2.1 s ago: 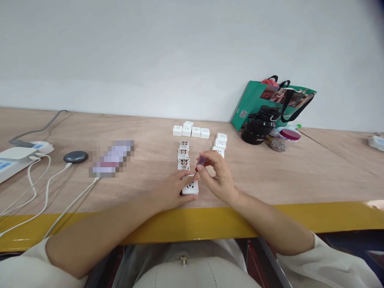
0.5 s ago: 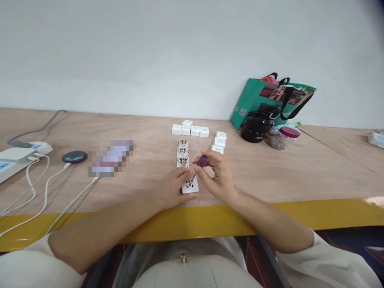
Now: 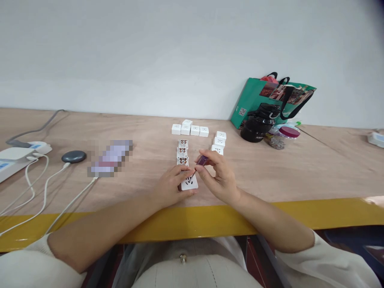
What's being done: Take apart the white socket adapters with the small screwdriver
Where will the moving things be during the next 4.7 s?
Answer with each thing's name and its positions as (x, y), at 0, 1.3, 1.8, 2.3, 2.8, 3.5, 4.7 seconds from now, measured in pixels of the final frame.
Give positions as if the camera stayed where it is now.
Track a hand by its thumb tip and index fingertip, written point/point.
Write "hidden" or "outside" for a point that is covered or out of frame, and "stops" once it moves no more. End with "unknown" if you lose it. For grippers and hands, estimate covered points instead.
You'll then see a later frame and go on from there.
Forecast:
small purple-handled screwdriver: (199, 166) (195, 165) (210, 163) (218, 153) (231, 164) (230, 162) (225, 164)
white socket cover: (189, 182) (188, 179) (184, 173) (207, 158) (212, 153) (207, 157) (207, 158)
socket base with metal contacts: hidden hidden (188, 187) (189, 183) (187, 180) (185, 173) (185, 177)
left hand: (196, 191)/(197, 173) (196, 187)/(195, 176) (191, 178)/(190, 162) (195, 195)/(195, 170) (188, 184)/(193, 177) (190, 183)/(191, 175) (182, 184)/(186, 178)
right hand: (200, 169)/(198, 151) (201, 169)/(197, 151) (200, 172)/(193, 156) (208, 155)/(211, 157) (213, 144)/(217, 154) (208, 164)/(208, 160) (211, 165)/(204, 155)

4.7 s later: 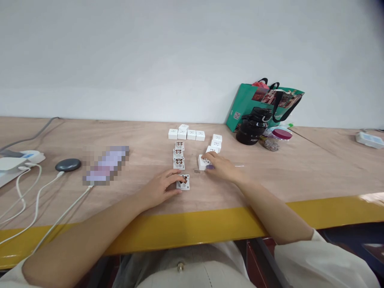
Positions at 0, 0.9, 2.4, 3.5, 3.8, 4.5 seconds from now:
small purple-handled screwdriver: (222, 167) (204, 181) (214, 162) (206, 166) (198, 176) (211, 167)
white socket cover: (204, 162) (186, 180) (186, 183) (186, 183) (186, 184) (188, 189)
left hand: (180, 189)/(184, 183) (181, 195)/(181, 165) (182, 193)/(186, 177) (186, 193)/(188, 170) (186, 193)/(187, 171) (187, 198)/(191, 177)
right hand: (208, 169)/(202, 159) (188, 191)/(181, 174) (208, 162)/(204, 163) (193, 168)/(191, 170) (187, 180)/(185, 182) (198, 160)/(197, 167)

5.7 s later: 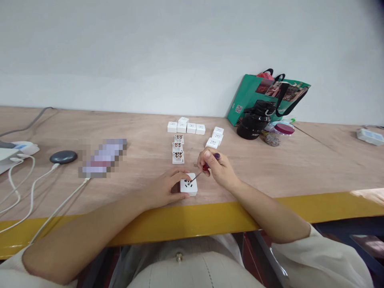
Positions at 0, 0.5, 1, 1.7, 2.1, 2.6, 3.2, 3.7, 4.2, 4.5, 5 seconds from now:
small purple-handled screwdriver: (206, 167) (200, 171) (194, 168) (194, 168) (195, 166) (194, 162) (190, 164) stops
left hand: (187, 195)/(191, 182) (189, 197)/(192, 182) (187, 191)/(192, 173) (184, 190)/(193, 175) (186, 189)/(190, 172) (186, 187)/(191, 170) (186, 189)/(190, 169) stops
right hand: (205, 152)/(204, 167) (205, 153)/(190, 165) (200, 158)/(184, 152) (199, 157)/(182, 158) (199, 155)/(185, 155) (196, 152)/(185, 148) (190, 158)/(176, 151) (188, 165)/(175, 155) (190, 161)/(176, 149) (189, 160)/(176, 147) (187, 166)/(174, 153)

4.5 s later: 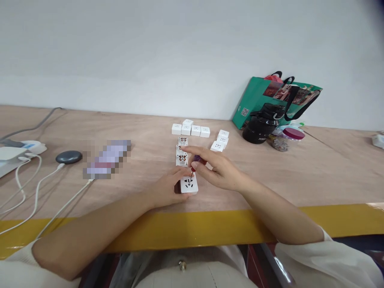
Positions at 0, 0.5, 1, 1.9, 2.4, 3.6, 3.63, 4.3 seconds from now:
white socket cover: (189, 185) (189, 184) (189, 185) (190, 186) (190, 186) (154, 149) (154, 148) (152, 146)
white socket cover: (217, 146) (217, 146) (217, 146) (217, 146) (217, 146) (215, 149) (215, 149) (205, 154)
socket base with metal contacts: (182, 160) (182, 160) (182, 160) (182, 160) (182, 160) (182, 160) (182, 160) (187, 170)
left hand: (188, 194)/(193, 175) (188, 194)/(194, 172) (188, 195)/(197, 180) (187, 195)/(198, 182) (187, 195)/(197, 183) (152, 153)/(156, 145) (153, 153)/(156, 145) (181, 176)/(184, 167)
right hand: (195, 165)/(181, 151) (193, 170)/(179, 156) (193, 169)/(177, 153) (193, 168)/(179, 153) (194, 167)/(180, 151) (213, 153)/(215, 149) (214, 154)/(215, 149) (207, 159)/(202, 149)

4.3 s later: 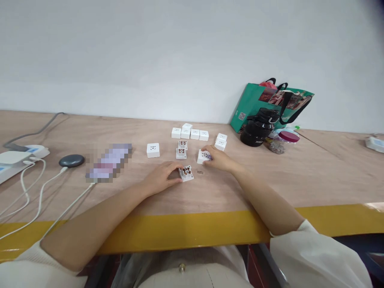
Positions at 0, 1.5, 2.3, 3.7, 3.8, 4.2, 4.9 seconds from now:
small purple-handled screwdriver: hidden (211, 156) (204, 161) (204, 159) (203, 159) (203, 161) (202, 162)
white socket cover: (204, 157) (187, 174) (187, 178) (189, 181) stops
left hand: (181, 179)/(184, 170) (185, 185)/(189, 165) (186, 187)/(188, 169) (187, 191)/(191, 172) stops
right hand: (206, 162)/(201, 152) (202, 157)/(195, 152) (192, 164)/(192, 166) (209, 141)/(207, 150) (207, 141)/(206, 150) (206, 142)/(206, 153) (205, 143)/(205, 155)

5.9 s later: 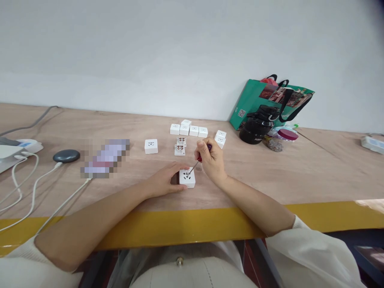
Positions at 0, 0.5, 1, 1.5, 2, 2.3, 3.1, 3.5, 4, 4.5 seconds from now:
small purple-handled screwdriver: (199, 158) (191, 161) (190, 161) (190, 159) (189, 161) (191, 156) (190, 157) (192, 154) (195, 150) hidden
white socket cover: (187, 178) (187, 177) (186, 178) (186, 178) (186, 178) (186, 178) (186, 179) (186, 178) (186, 178) (161, 161)
left hand: (186, 187)/(190, 169) (187, 189)/(190, 169) (185, 188)/(192, 171) (185, 188)/(192, 169) (185, 188)/(191, 170) (185, 188)/(192, 169) (185, 187)/(192, 169) (184, 188)/(191, 172) (183, 188)/(192, 171) (162, 167)/(166, 155)
right hand: (200, 142)/(201, 152) (190, 153)/(179, 149) (192, 154)/(177, 144) (186, 159)/(177, 148) (191, 156)/(179, 145) (190, 155)/(181, 143) (189, 159)/(180, 144) (191, 154)/(185, 138) (193, 149)/(190, 135) (221, 142)/(224, 137)

